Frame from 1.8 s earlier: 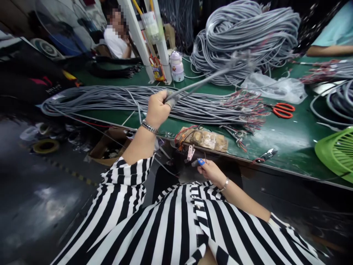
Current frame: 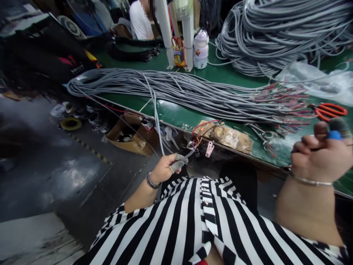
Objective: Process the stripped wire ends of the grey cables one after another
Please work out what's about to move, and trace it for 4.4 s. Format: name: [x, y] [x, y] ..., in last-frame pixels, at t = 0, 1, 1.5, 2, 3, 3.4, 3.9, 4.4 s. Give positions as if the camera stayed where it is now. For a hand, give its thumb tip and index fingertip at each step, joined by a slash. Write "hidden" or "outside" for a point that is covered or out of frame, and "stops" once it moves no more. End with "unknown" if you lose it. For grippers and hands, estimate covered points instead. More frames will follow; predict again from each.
left hand: [184, 163]/[186, 163] [204, 169]/[199, 162] [200, 170]/[195, 166] [196, 163]/[194, 159] [182, 176]/[183, 177] [184, 175]/[187, 175] [191, 185]/[191, 186] [205, 165]/[203, 162]
right hand: [313, 129]/[312, 128] [210, 156]/[212, 158] [207, 163]/[207, 152] [207, 166]/[208, 167] [198, 175]/[187, 178] [222, 164]/[217, 157] [204, 178]/[208, 183] [215, 148]/[211, 155]

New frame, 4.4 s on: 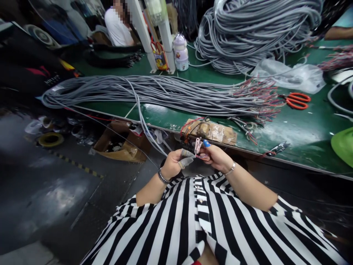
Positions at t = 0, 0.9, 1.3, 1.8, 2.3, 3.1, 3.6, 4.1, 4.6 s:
left hand: [193, 160]/[192, 158] [194, 156]/[191, 156] [195, 158]/[192, 157] [194, 158]/[192, 159] [192, 167]/[190, 167] [188, 165]/[187, 164] [194, 155]/[192, 154] [195, 155]/[192, 157] [190, 168]/[188, 169]
right hand: [202, 142]/[199, 150] [203, 139]/[197, 150] [201, 135]/[195, 146] [201, 135]/[195, 145] [208, 139]/[202, 149] [203, 143]/[197, 152] [203, 135]/[196, 147] [203, 134]/[195, 144] [208, 139]/[201, 150]

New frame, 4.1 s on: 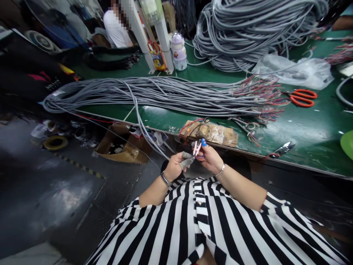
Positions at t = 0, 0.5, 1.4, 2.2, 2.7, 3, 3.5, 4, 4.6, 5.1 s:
grey cable with stripped ends: [146, 132] [147, 133] [146, 131] [141, 132] [136, 132] stops
grey cable with stripped ends: hidden hidden hidden hidden hidden [189, 105] [180, 47] [162, 134] [149, 136] [143, 136]
left hand: [194, 160]/[191, 160] [189, 173]/[187, 173] [187, 168]/[183, 169] [179, 169]/[179, 165] [193, 114]/[196, 106] [192, 116]/[194, 112] [182, 56]/[182, 64] [199, 186]/[194, 188] [180, 183]/[173, 189] [188, 180]/[188, 178]
right hand: [201, 137]/[194, 147] [207, 142]/[200, 153] [197, 156]/[193, 158] [203, 152]/[199, 162] [205, 156]/[200, 161] [207, 160]/[203, 162] [205, 165]/[201, 165] [199, 167]/[198, 168] [188, 175]/[184, 168] [192, 167]/[197, 168]

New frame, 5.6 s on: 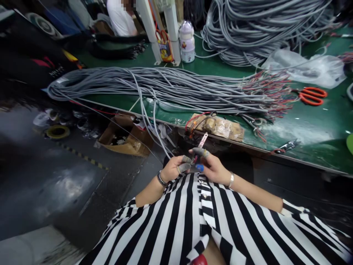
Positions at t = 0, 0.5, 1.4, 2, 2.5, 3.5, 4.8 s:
grey cable with stripped ends: [155, 125] [156, 125] [153, 122] [154, 122] [156, 122] [154, 121] [149, 115]
left hand: [190, 166]/[190, 167] [196, 173]/[196, 170] [197, 152]/[196, 151] [200, 155]/[198, 154] [196, 166]/[196, 165] [200, 153]/[198, 152] [188, 134]/[189, 131]
right hand: [197, 167]/[192, 153] [200, 156]/[207, 165] [209, 132]/[202, 143] [210, 131]/[200, 141] [212, 134]/[207, 145] [207, 132]/[201, 141] [212, 135]/[204, 143]

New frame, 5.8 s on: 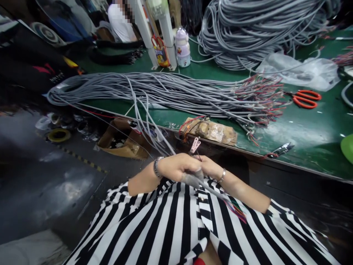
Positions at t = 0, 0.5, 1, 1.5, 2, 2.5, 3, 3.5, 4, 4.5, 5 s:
grey cable with stripped ends: [156, 129] [139, 141] [140, 140] [141, 138] [136, 141] [134, 136] [134, 130] [136, 128] [137, 129] [138, 133] [138, 133]
left hand: [201, 191]/[199, 185] [171, 176]/[173, 179] [173, 180]/[173, 181] [185, 178]/[185, 176] [184, 172]/[183, 171] [180, 165]/[181, 161] [188, 154]/[188, 151] [192, 157]/[191, 154] [191, 160]/[190, 158] [186, 170]/[185, 167] [189, 171]/[187, 169]
right hand: [191, 164]/[193, 165] [186, 173]/[182, 155] [184, 174]/[182, 176] [185, 165]/[193, 170] [192, 169]/[195, 174] [203, 144]/[201, 155] [199, 138]/[198, 148] [200, 136]/[198, 147] [202, 137]/[195, 147] [202, 140]/[196, 151] [195, 152]/[202, 157]

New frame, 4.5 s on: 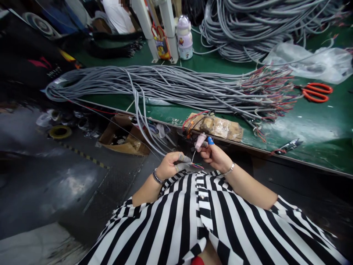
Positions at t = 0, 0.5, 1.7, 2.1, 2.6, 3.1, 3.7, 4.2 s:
grey cable with stripped ends: [141, 128] [142, 128] [140, 127] [142, 129] [136, 121] [136, 121] hidden hidden
grey cable with stripped ends: hidden hidden hidden hidden hidden [193, 100] [198, 116] [182, 112]
left hand: [190, 166]/[190, 163] [193, 167]/[192, 165] [197, 154]/[195, 152] [191, 165]/[190, 163] [187, 132]/[189, 128] [196, 104]/[193, 102] [201, 113]/[200, 110] [204, 171]/[206, 159]
right hand: [207, 135]/[200, 147] [200, 148]/[207, 153] [205, 133]/[200, 144] [208, 136]/[203, 146] [206, 141]/[203, 151] [201, 152]/[201, 156] [203, 159]/[204, 160] [196, 173]/[198, 174]

